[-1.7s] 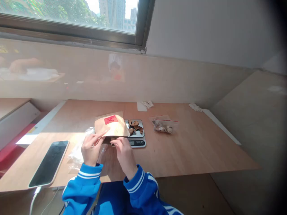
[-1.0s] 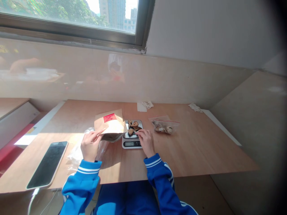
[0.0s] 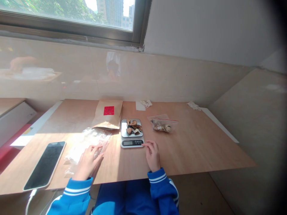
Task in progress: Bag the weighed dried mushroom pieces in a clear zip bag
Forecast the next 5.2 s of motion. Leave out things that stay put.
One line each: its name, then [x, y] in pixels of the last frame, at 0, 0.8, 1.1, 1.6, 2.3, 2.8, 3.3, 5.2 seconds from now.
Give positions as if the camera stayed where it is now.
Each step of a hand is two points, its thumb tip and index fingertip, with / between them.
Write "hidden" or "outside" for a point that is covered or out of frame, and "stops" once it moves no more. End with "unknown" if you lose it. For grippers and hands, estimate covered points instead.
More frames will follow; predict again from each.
brown paper pouch with red label: [108, 115] [108, 115] [108, 115] [108, 115] [108, 115] [108, 115] [108, 115] [110, 122]
clear zip bag: [98, 147] [109, 153] [111, 154] [109, 149] [108, 145] [98, 148] [106, 155] [106, 155]
left hand: [102, 153]/[102, 148] [113, 156]/[113, 145] [113, 156]/[112, 144] [99, 147]/[99, 144] [97, 141]/[98, 141] [101, 137]/[104, 137] [112, 136]/[108, 127] [103, 134]/[103, 130]
right hand: [149, 147]/[143, 146] [116, 152]/[113, 154] [116, 152]/[111, 153] [128, 143]/[125, 144] [143, 137]/[138, 134] [144, 141]/[138, 139] [111, 157]/[108, 146] unknown

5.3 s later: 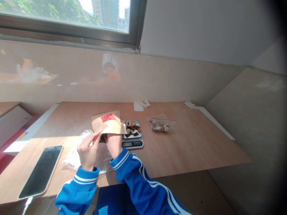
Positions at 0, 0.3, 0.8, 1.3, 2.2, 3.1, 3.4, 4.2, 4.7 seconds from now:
brown paper pouch with red label: [109, 124] [107, 123] [105, 124] [105, 124] [105, 122] [108, 116] [108, 116] [108, 116] [105, 115]
clear zip bag: [103, 159] [103, 159] [103, 159] [103, 159] [103, 159] [103, 159] [103, 159] [109, 151] [108, 150]
pale dried mushroom piece: [135, 132] [135, 132] [135, 132] [136, 132] [157, 138] stops
brown dried mushroom piece: hidden [107, 137] [142, 139] [141, 134] [137, 134] stops
left hand: [101, 136]/[101, 132] [98, 133]/[98, 129] [92, 132]/[92, 128] [94, 133]/[93, 129] [93, 131]/[93, 128] [112, 151]/[113, 141] [115, 155]/[113, 143] [117, 154]/[115, 143] [112, 133]/[106, 127]
right hand: [104, 130]/[103, 125] [109, 141]/[107, 136] [145, 131]/[141, 135] [139, 132]/[139, 134] [134, 134]/[136, 133] [156, 141]/[154, 137] [157, 143]/[156, 136] [156, 143]/[156, 138] [156, 143]/[155, 138]

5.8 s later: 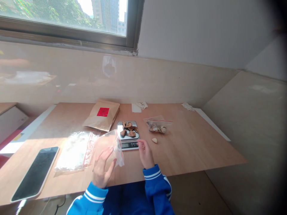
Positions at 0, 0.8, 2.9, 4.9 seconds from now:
left hand: [113, 159]/[112, 149] [115, 153]/[114, 144] unknown
right hand: [139, 144]/[137, 142] [118, 150]/[117, 148] [125, 136]/[121, 135] [130, 130]/[128, 125]

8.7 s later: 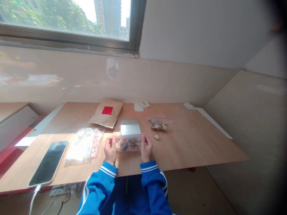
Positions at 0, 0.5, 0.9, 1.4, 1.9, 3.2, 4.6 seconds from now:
left hand: [115, 138]/[116, 139] [115, 137]/[116, 139] [115, 137]/[115, 140] [116, 138]/[116, 138] [116, 138]/[116, 138] [119, 138]/[119, 139] [122, 140]/[121, 139]

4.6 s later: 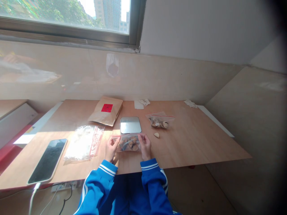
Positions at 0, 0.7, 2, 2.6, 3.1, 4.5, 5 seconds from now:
left hand: [121, 138]/[121, 137] [122, 139]/[121, 138] [123, 140]/[122, 139] [125, 141]/[124, 139] [124, 141]/[123, 140] [126, 142]/[126, 143] [126, 142]/[124, 146]
right hand: [140, 136]/[138, 136] [138, 136]/[137, 136] [135, 138]/[134, 138] [133, 140]/[132, 139] [132, 140]/[131, 140] [129, 142]/[128, 142] [129, 142]/[129, 143]

